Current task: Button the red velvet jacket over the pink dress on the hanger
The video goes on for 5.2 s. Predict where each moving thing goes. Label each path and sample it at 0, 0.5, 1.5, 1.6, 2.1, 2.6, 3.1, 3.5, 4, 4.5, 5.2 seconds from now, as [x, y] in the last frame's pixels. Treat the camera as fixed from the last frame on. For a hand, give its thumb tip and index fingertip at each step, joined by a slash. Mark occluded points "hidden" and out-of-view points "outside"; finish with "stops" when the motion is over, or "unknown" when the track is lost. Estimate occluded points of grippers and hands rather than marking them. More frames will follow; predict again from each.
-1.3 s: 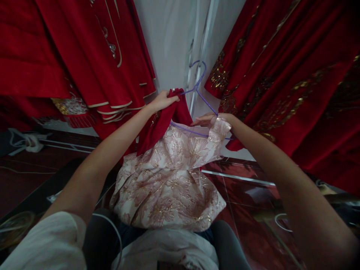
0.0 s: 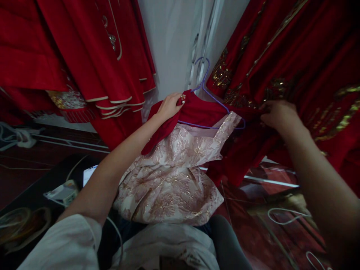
red velvet jacket: [196, 112] [197, 113] [198, 117] [197, 118] [194, 116] [194, 117] [195, 117] [194, 115] [192, 121] [189, 129] [193, 128]
pink brocade dress: [174, 173] [178, 176] [177, 189] stops
left hand: [182, 104]/[184, 102] [183, 104]/[185, 103] [186, 129]/[187, 122] [186, 130]/[185, 124] [185, 131]/[189, 127] [184, 129]/[187, 127] [189, 131]/[189, 128] [191, 130]/[193, 128] [162, 144]/[164, 140] [182, 156]/[184, 149] [182, 166]/[184, 162]
right hand: [262, 116]/[259, 111] [219, 113]/[222, 110] [195, 134]/[201, 127] [195, 134]/[197, 128] [194, 127]/[196, 124] [193, 126]/[194, 124] [193, 128]/[194, 125] [194, 128]/[194, 120] [191, 152]/[191, 133] [193, 156]/[193, 141] [179, 140]/[180, 128]

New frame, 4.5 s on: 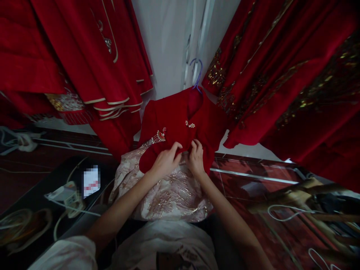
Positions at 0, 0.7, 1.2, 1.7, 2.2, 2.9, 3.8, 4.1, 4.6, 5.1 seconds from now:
left hand: [178, 154]/[181, 147] [180, 164]/[182, 160] [163, 131]/[161, 128] [165, 131]/[164, 128] [166, 130]/[165, 128] [164, 153]/[168, 149] [167, 156]/[167, 153] [166, 155]/[167, 153] [166, 155]/[167, 152] [164, 155]/[164, 150]
right hand: [190, 154]/[190, 139] [175, 139]/[176, 127] [179, 139]/[169, 133] [173, 130]/[166, 121] [169, 128]/[164, 123] [180, 141]/[176, 138] [168, 155]/[172, 150] [170, 151]/[171, 148] [171, 152]/[169, 151] [174, 149]/[174, 145]

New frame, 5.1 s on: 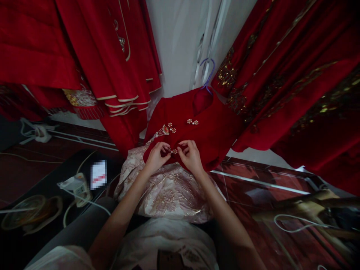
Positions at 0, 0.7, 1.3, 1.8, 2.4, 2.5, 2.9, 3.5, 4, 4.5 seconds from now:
red velvet jacket: [188, 130] [189, 130] [190, 130] [191, 130] [192, 130] [192, 130] [195, 131] [197, 132] [194, 108] [200, 108]
pink brocade dress: [172, 189] [172, 189] [172, 189] [172, 189] [172, 189] [172, 189] [172, 189] [172, 189] [172, 189] [179, 170]
left hand: [170, 153]/[171, 148] [175, 153]/[172, 151] [176, 153]/[173, 152] [171, 131]/[173, 128] [177, 129]/[176, 127] [182, 128]/[183, 124] [195, 125]/[195, 123] [198, 121]/[198, 119] [184, 105]/[182, 105] [174, 105]/[174, 99]
right hand: [181, 148]/[180, 145] [193, 141]/[192, 140] [192, 142]/[191, 141] [194, 141]/[193, 140] [193, 142]/[192, 140] [193, 142]/[192, 140] [196, 141]/[195, 139] [202, 118]/[202, 111] [209, 114]/[219, 115] [223, 112]/[232, 111]

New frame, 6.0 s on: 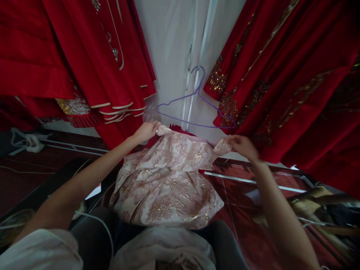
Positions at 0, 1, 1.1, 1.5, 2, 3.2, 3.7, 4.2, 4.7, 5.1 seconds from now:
left hand: [160, 125]/[160, 129] [186, 138]/[188, 140] [186, 138]/[188, 140] [190, 139]/[191, 142] [166, 121]/[167, 122] [159, 122]/[159, 119] [155, 120]/[156, 117] [164, 119]/[163, 123] [161, 123]/[159, 126] [148, 142]/[146, 136]
right hand: [228, 138]/[227, 139] [249, 133]/[249, 133] [248, 133]/[248, 133] [243, 116]/[240, 116] [230, 109]/[230, 109] [234, 106]/[235, 107] stops

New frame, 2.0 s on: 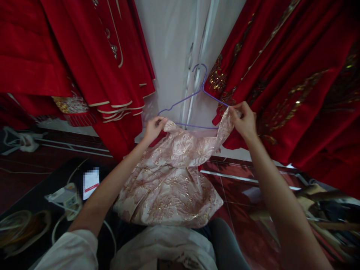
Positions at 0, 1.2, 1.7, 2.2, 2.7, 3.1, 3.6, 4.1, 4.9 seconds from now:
red velvet jacket: [159, 140] [159, 140] [159, 140] [159, 140] [159, 140] [159, 140] [153, 145] [152, 129] [154, 120]
left hand: [167, 121]/[167, 122] [159, 122]/[159, 118] [156, 120]/[156, 117] [164, 119]/[163, 123] [161, 122]/[158, 125] [148, 141]/[146, 136] [156, 143]/[152, 130] [161, 105]/[158, 108] [166, 94]/[163, 94]

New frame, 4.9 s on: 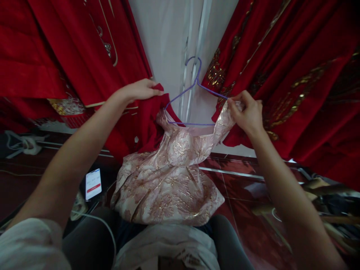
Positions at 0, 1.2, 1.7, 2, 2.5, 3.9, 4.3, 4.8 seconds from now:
red velvet jacket: [150, 119] [155, 118] [157, 115] [177, 115] [190, 115] [178, 101] [184, 108] [186, 119]
pink brocade dress: [172, 175] [167, 174] [168, 172] [168, 173] [168, 175] [162, 150] [165, 169] [165, 169]
left hand: [162, 92]/[159, 92] [170, 108]/[169, 111] [171, 107]/[171, 109] [173, 108]/[172, 111] [176, 110]/[176, 110] [140, 95]/[139, 99] [172, 121]/[169, 125] [181, 130]/[176, 131]

